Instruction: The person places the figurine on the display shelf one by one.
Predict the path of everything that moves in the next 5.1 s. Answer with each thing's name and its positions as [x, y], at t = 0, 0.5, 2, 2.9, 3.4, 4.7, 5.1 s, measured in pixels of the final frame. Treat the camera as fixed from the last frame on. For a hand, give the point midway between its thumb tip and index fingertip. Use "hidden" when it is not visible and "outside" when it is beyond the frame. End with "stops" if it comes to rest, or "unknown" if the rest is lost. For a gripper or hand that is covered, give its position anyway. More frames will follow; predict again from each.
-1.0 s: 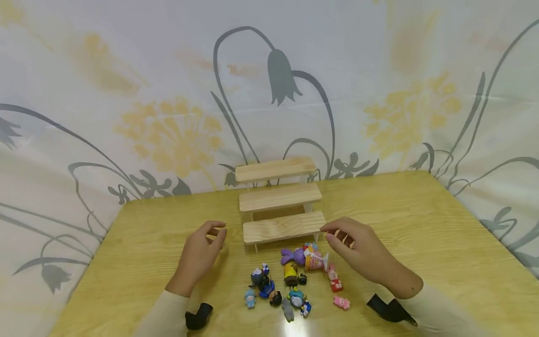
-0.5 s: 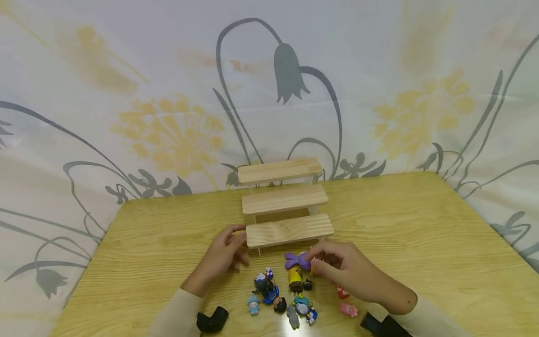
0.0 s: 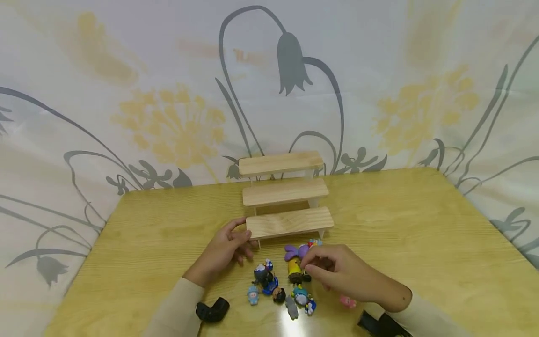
Doraemon figurine with teal hat: [303, 299] [303, 299] [303, 300] [300, 292] [298, 284] [276, 192] [271, 179]
right hand: [304, 269] [302, 284] [298, 298] [296, 289] [297, 279] [278, 190] [275, 177]

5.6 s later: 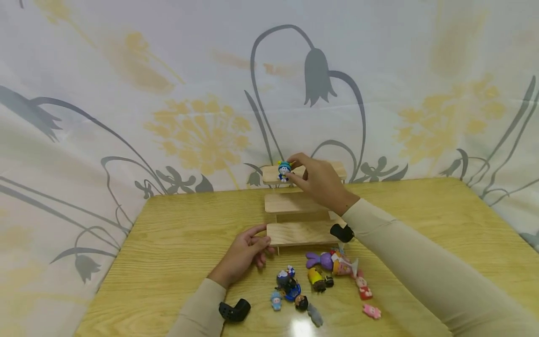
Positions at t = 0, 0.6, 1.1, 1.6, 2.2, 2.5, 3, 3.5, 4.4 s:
Doraemon figurine with teal hat: [284, 171] [275, 169] stops
right hand: [288, 170] [279, 167] [277, 166] [278, 164] [290, 186] [293, 212] [293, 246] [290, 258] [289, 265]

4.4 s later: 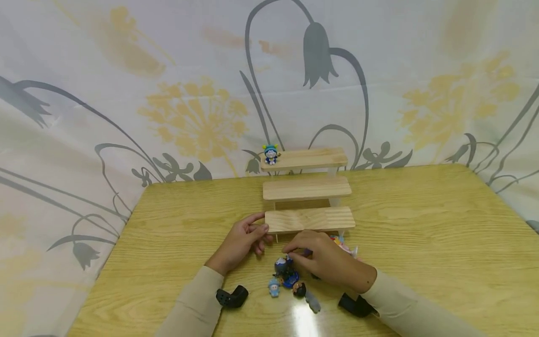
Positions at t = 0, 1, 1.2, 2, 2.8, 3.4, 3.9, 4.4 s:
Doraemon figurine with dark gray hat: [282, 265] [282, 266] [283, 266] [284, 267] [285, 270] [286, 271] [285, 265] [287, 250]
right hand: [287, 254] [286, 259] [287, 260] [289, 264] [287, 265] [286, 270] [285, 263] [289, 248]

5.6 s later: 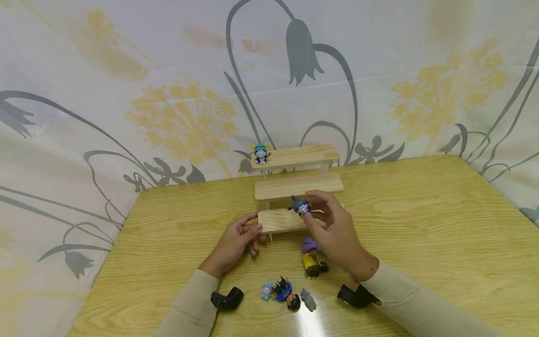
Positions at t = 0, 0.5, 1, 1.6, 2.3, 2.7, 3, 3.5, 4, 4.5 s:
Doraemon figurine with dark gray hat: [302, 206] [308, 200] [313, 196] [312, 188] [303, 159] [299, 151] [292, 148] [285, 148] stops
right hand: [305, 205] [308, 200] [314, 198] [313, 187] [304, 159] [300, 148] [293, 146] [286, 147] stops

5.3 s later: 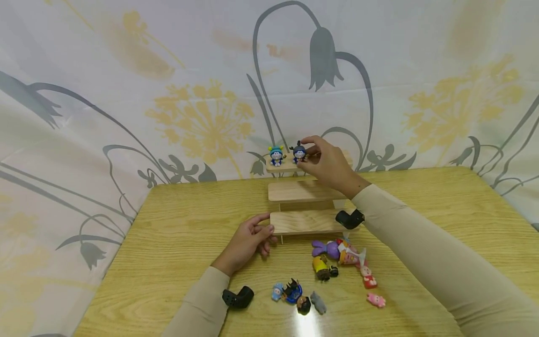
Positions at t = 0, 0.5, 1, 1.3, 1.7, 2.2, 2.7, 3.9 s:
right hand: [301, 153] [306, 158] [314, 160] [314, 175] [314, 210] [303, 248] [297, 278] [298, 295]

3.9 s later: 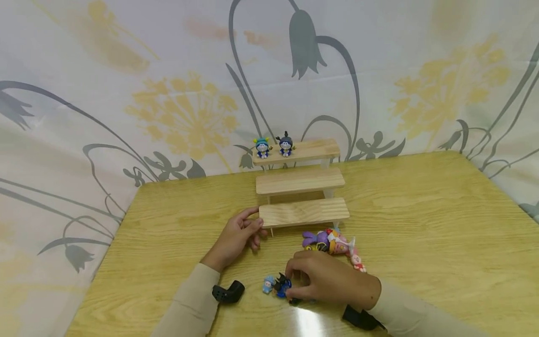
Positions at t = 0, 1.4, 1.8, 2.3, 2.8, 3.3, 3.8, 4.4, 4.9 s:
black-haired figurine in blue outfit: [286, 288] [285, 289] [285, 289] [283, 288] [282, 286] [283, 277] [289, 250] [315, 200] [316, 167]
right hand: [288, 288] [294, 297] [294, 297] [293, 291] [289, 284] [287, 272] [295, 244] [312, 193] [313, 159]

